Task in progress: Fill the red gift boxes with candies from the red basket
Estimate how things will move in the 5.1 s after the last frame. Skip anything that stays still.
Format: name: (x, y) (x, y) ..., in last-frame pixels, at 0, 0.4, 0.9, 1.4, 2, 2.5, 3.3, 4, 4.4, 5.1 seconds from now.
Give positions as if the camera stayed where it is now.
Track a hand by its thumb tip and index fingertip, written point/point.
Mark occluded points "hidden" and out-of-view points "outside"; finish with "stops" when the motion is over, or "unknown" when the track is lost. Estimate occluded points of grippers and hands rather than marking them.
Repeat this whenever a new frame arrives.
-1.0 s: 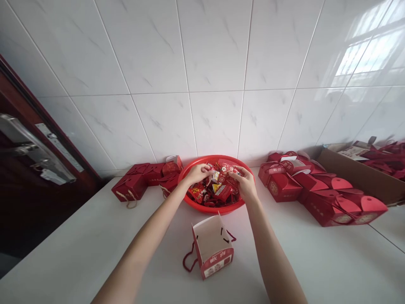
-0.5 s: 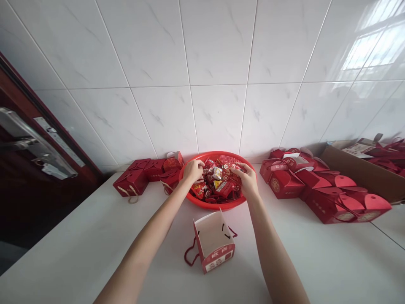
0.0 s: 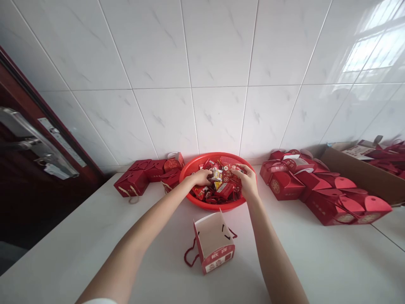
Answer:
bunch of red wrapped candies: (234, 173) (234, 173) (233, 172) (233, 172) (234, 169) (242, 168) (241, 168) (240, 170) (238, 172) (225, 187)
orange-red wrapped candy: hidden hidden hidden hidden hidden hidden hidden hidden (215, 217) (211, 241)
left hand: (210, 185)/(209, 181) (217, 175)/(211, 174) (216, 165)/(216, 164) (227, 168)/(228, 169) (229, 159)/(236, 168) (226, 198)/(228, 198) unknown
right hand: (231, 169)/(236, 165) (231, 169)/(235, 165) (231, 168)/(235, 165) (230, 168)/(232, 165) (236, 166)/(239, 166) (246, 163)/(251, 165) (244, 163)/(249, 164) (243, 164)/(246, 165) (242, 164)/(246, 165) (227, 189)/(228, 180)

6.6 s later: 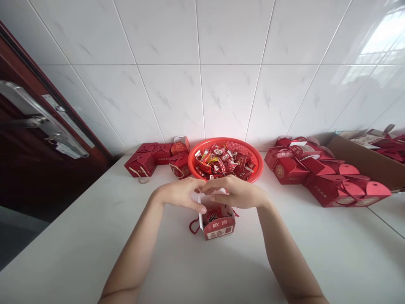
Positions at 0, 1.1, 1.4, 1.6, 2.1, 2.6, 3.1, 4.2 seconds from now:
left hand: (207, 213)/(215, 197) (215, 205)/(222, 196) (204, 203)/(215, 194) (203, 205)/(223, 191) (217, 210)/(214, 207) (214, 233)/(222, 214) (224, 217)/(225, 200) (225, 218)/(226, 199)
right hand: (213, 197)/(201, 198) (222, 243)/(217, 221) (217, 246)/(214, 219) (220, 239)/(216, 220) (238, 217)/(234, 206) (236, 212)/(232, 205) (242, 213)/(241, 205) (263, 211)/(262, 213)

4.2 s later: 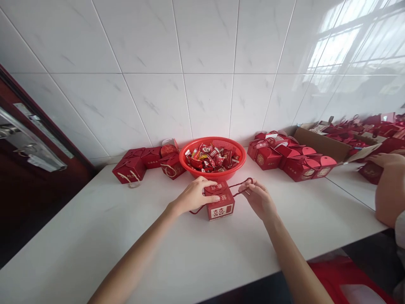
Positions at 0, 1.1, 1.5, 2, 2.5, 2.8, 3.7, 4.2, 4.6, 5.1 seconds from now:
red gift box with dark red cord handles: (219, 201) (223, 207) (227, 204) (235, 201) (290, 189) (283, 168) stops
red gift box with gold emblem and tan handles: (173, 165) (173, 165) (173, 165) (173, 165) (173, 165) (173, 165) (173, 165) (173, 165) (167, 166) (198, 201)
left hand: (219, 198)/(218, 184) (225, 190)/(228, 175) (226, 193)/(232, 181) (236, 200)/(232, 193) (246, 234)/(250, 232) (242, 227)/(246, 227) (217, 195)/(219, 198) (161, 161)/(162, 155) (156, 158)/(158, 159) (194, 175)/(191, 183)
right hand: (248, 183)/(248, 187) (217, 186)/(220, 182) (223, 187)/(223, 188) (232, 182)/(234, 188) (283, 163)/(288, 166) (290, 152)/(294, 154) (281, 157)/(281, 159) (231, 204)/(229, 209) (233, 199)/(233, 206) (227, 203)/(222, 195)

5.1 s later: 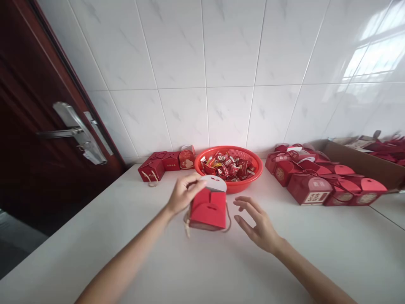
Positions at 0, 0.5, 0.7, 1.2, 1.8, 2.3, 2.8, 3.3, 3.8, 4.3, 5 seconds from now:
red gift box with gold emblem and tan handles: (208, 208) (216, 205) (216, 206) (216, 208) (214, 208) (216, 205) (215, 202) (219, 206) stops
left hand: (206, 180)/(203, 188) (210, 186)/(210, 192) (208, 186)/(210, 191) (213, 194)/(215, 193) (219, 208)/(221, 188) (215, 207)/(220, 190) (218, 207)/(219, 188) (221, 205)/(219, 192) (207, 195)/(202, 196) (201, 201)/(211, 202) (220, 167)/(224, 169)
right hand: (238, 215)/(233, 205) (229, 216)/(224, 204) (231, 215)/(226, 213) (223, 222)/(223, 230) (221, 213)/(218, 216) (223, 208)/(216, 210) (220, 210)/(221, 202) (224, 212)/(227, 196) (223, 212)/(232, 195) (226, 211)/(232, 194) (246, 187)/(242, 195)

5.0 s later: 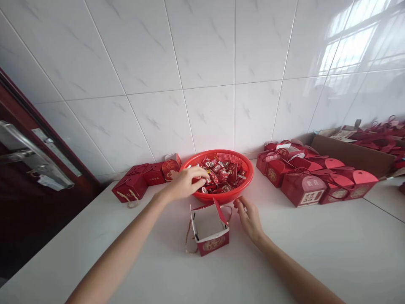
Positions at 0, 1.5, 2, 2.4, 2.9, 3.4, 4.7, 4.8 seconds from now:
bunch of red wrapped candies: hidden hidden hidden (226, 173) (243, 198) stops
left hand: (205, 180)/(211, 181) (223, 182)/(227, 181) (227, 165)/(224, 170) (236, 165)/(233, 170) (226, 168)/(227, 171) unknown
right hand: (237, 198)/(235, 207) (231, 207)/(228, 214) (231, 207)/(230, 214) (236, 195)/(231, 202) (236, 196)/(237, 205) (234, 202)/(235, 205) (239, 193)/(233, 203) (243, 189)/(233, 202)

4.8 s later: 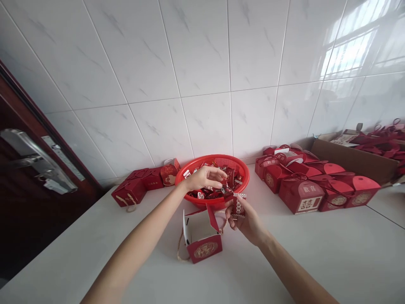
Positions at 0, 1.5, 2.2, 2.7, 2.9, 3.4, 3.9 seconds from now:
left hand: (222, 187)/(226, 179) (212, 187)/(215, 177) (220, 190)/(225, 178) (197, 185)/(202, 180) (200, 185)/(210, 182) (195, 175)/(200, 177) (203, 185)/(208, 179)
right hand: (235, 195)/(226, 208) (238, 193)/(222, 203) (231, 201)/(227, 200) stops

